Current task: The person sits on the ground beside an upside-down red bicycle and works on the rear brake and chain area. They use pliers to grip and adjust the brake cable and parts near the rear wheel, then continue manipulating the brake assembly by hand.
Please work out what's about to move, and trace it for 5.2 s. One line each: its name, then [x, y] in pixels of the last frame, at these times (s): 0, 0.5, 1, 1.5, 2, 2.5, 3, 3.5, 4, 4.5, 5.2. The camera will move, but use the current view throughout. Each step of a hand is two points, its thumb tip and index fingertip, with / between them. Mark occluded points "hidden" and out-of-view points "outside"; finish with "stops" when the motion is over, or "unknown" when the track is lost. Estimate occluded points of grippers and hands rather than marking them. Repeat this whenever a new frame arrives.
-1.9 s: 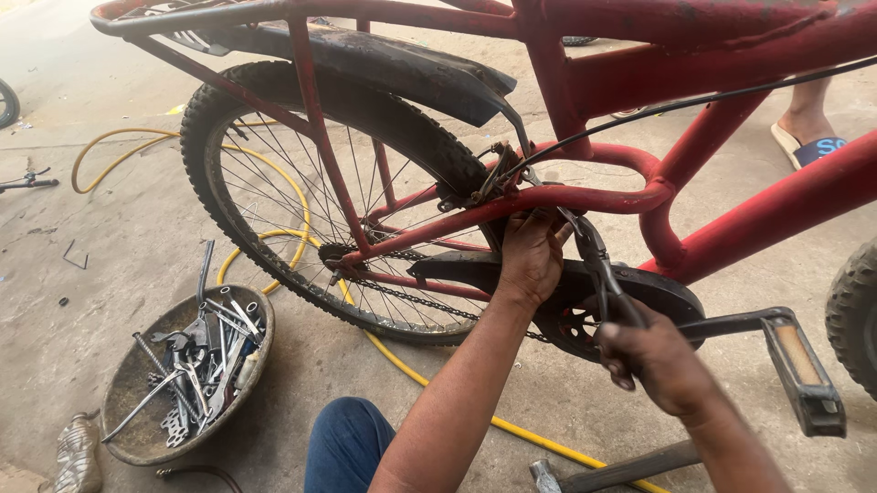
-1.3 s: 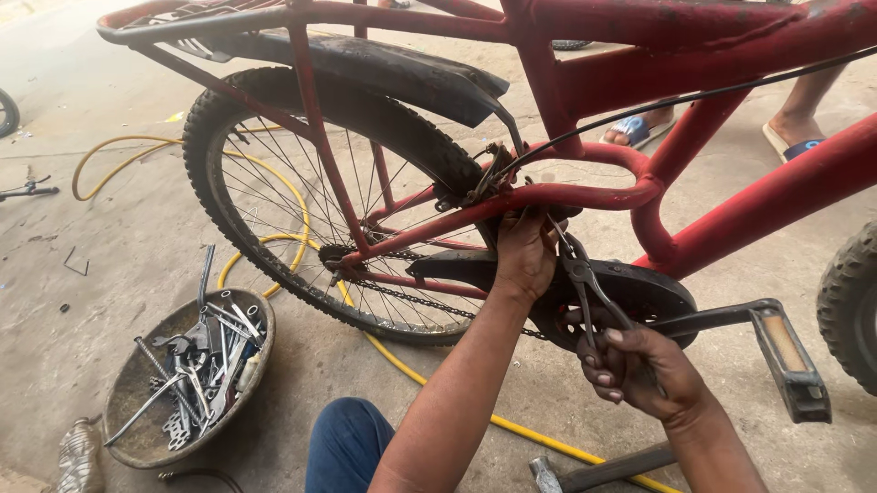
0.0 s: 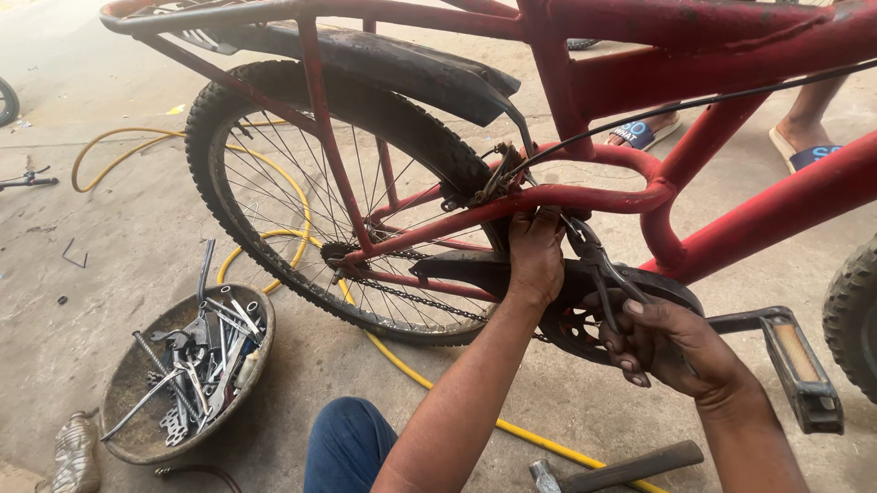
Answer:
metal pliers: [607, 281] [600, 284] [592, 280] [601, 290] [578, 375] [589, 457] stops
small silver open-end wrench: hidden hidden hidden [571, 234] [562, 231] [561, 270] [533, 324] [556, 176] [551, 180] stops
left hand: [554, 200]/[563, 197] [553, 200]/[562, 195] [551, 200]/[560, 188] [559, 204]/[565, 198] [552, 198]/[559, 195] [553, 234]/[577, 238] [535, 324]/[565, 317] [525, 171]/[513, 116] [536, 191]/[516, 123] [520, 184]/[497, 131] [515, 177]/[497, 141]
right hand: [633, 300]/[589, 302] [626, 310]/[584, 306] [585, 323]/[575, 309] [615, 326]/[572, 310] [591, 429]/[572, 389] [589, 409]/[601, 382] [549, 346]/[537, 347] [568, 198]/[576, 187] [559, 184]/[546, 168] [552, 200]/[553, 183] [566, 176]/[557, 169]

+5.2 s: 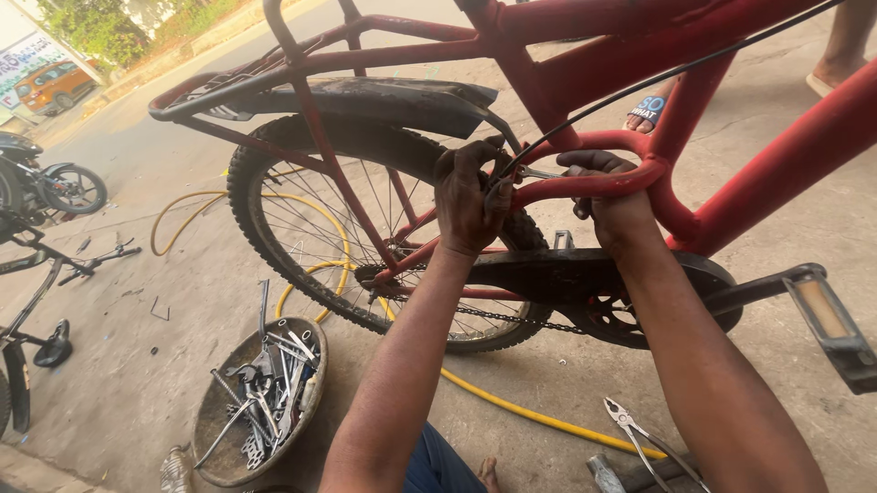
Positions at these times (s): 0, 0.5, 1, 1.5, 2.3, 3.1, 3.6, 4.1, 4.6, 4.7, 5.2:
small silver open-end wrench: [554, 174] [564, 165] [553, 175] [558, 176] [566, 169] [563, 176] [560, 163] [563, 171] [591, 249] [603, 217] [565, 151]
left hand: [512, 178]/[491, 147] [510, 175]/[494, 151] [512, 171]/[496, 144] [514, 173]/[500, 144] [516, 170]/[504, 156] [516, 167]/[503, 157] [517, 167]/[503, 157] [516, 167]/[503, 155] [516, 171]/[498, 142] [518, 170]/[502, 143] [498, 155]/[509, 165]
right hand: [571, 168]/[562, 162] [616, 158]/[598, 157] [628, 165]/[609, 174] [611, 190]/[598, 178] [611, 171]/[598, 171] [610, 165]/[599, 175] [574, 143]/[570, 146] [587, 172]/[588, 167] [617, 246]/[615, 236] [625, 233]/[624, 220] [592, 153]/[578, 148]

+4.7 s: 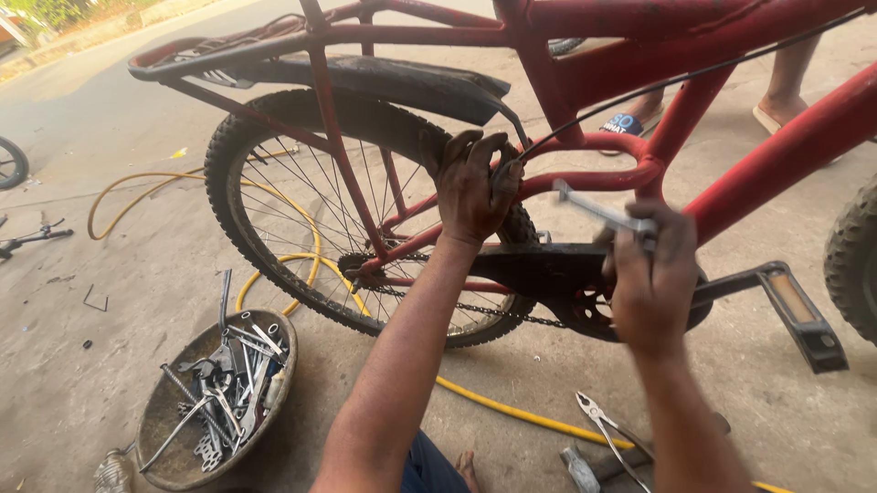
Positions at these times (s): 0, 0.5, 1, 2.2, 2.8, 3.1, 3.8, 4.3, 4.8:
small silver open-end wrench: [602, 212] [565, 149] [555, 154] [550, 151] [552, 155] [552, 174] [576, 156] [562, 146] [540, 177]
left hand: [520, 164]/[504, 137] [505, 147]/[508, 160] [509, 145]/[507, 142] [502, 192]/[497, 154] [506, 191]/[501, 179] [501, 188]/[502, 181] [499, 195]/[504, 178] [498, 188]/[504, 162] [503, 194]/[501, 166]
right hand: [622, 229]/[621, 217] [590, 153]/[578, 148] [579, 152]/[566, 144] [570, 140]/[558, 140] [555, 143]/[553, 146] [544, 181]/[545, 177] [597, 147]/[594, 145] [585, 140]/[578, 141] [541, 182]/[547, 178]

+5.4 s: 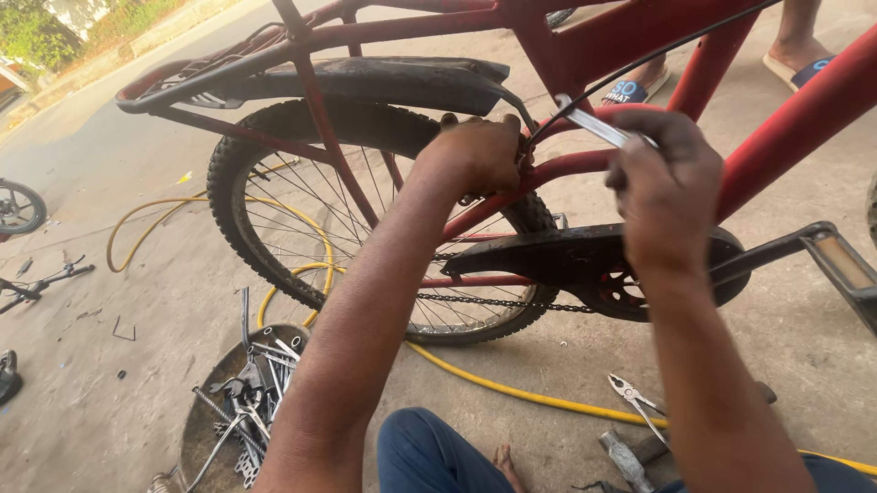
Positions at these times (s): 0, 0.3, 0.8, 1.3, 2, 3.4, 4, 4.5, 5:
small silver open-end wrench: [603, 129] [594, 224] [558, 176] [557, 186] [556, 181] [558, 179] [558, 168] [559, 178] [553, 192]
left hand: [510, 186]/[510, 150] [534, 203]/[504, 159] [520, 210]/[499, 159] stops
right hand: [623, 153]/[607, 139] [621, 237]/[601, 225] [584, 180]/[586, 185] [570, 193]/[561, 188] [573, 189]/[569, 188] [573, 192]/[566, 188] [579, 176]/[577, 181] [572, 183]/[569, 188] [548, 195]/[540, 184]

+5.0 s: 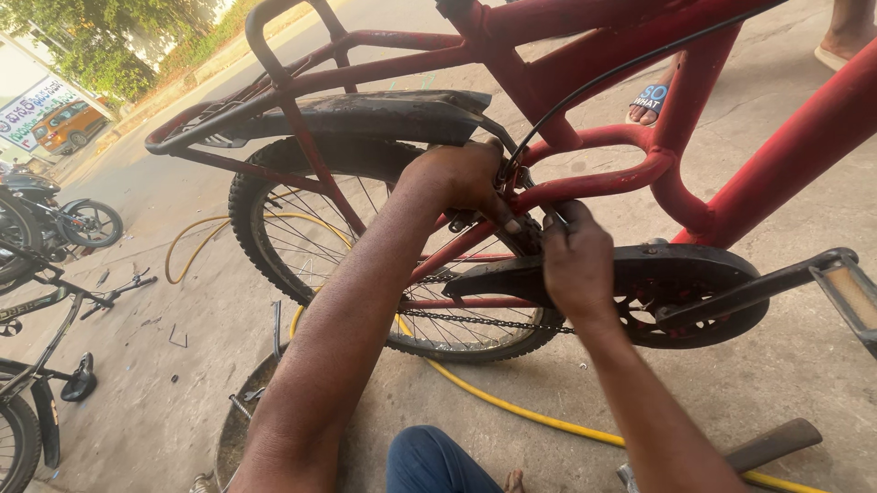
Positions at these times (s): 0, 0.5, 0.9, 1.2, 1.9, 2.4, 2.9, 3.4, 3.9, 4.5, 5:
small silver open-end wrench: [554, 214] [597, 236] [552, 165] [547, 163] [545, 165] [545, 158] [535, 169] [553, 168] [605, 224] [570, 197] [563, 193]
right hand: [548, 218]/[541, 205] [608, 248]/[606, 237] [572, 171]/[555, 161] [570, 166]/[552, 156] [569, 169]/[546, 162] [579, 156]/[550, 150] [560, 176]/[554, 169] [598, 149]/[576, 138] [629, 231]/[612, 220] [589, 197]/[588, 197] [579, 197]/[570, 205]

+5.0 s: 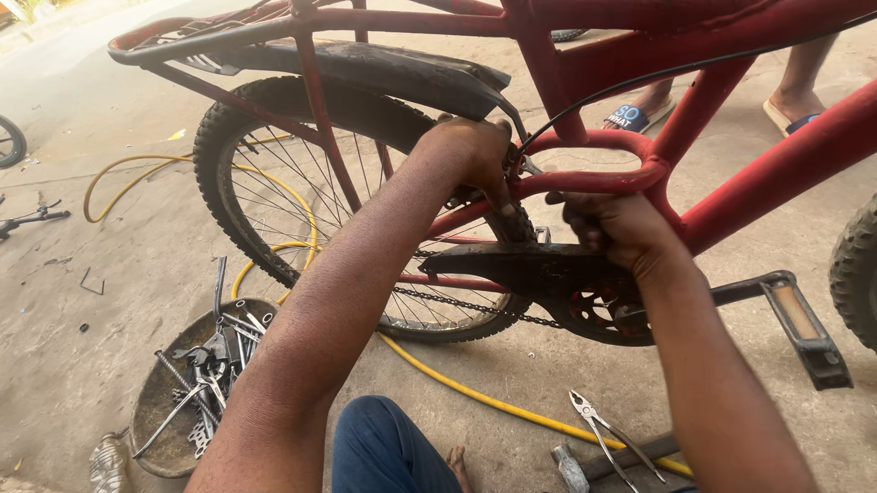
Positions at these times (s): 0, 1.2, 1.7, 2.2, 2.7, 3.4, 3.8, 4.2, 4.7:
small silver open-end wrench: [551, 188] [546, 184] [532, 200] [529, 191] [526, 186] [536, 192] [526, 211] [529, 211] [529, 199]
right hand: [566, 193]/[554, 200] [562, 196]/[556, 209] [533, 219]/[528, 227] [531, 210]/[527, 199] [527, 199]/[517, 195] [543, 206]/[537, 220] [529, 219]/[521, 235] [523, 213]/[507, 224] [525, 210]/[513, 221]

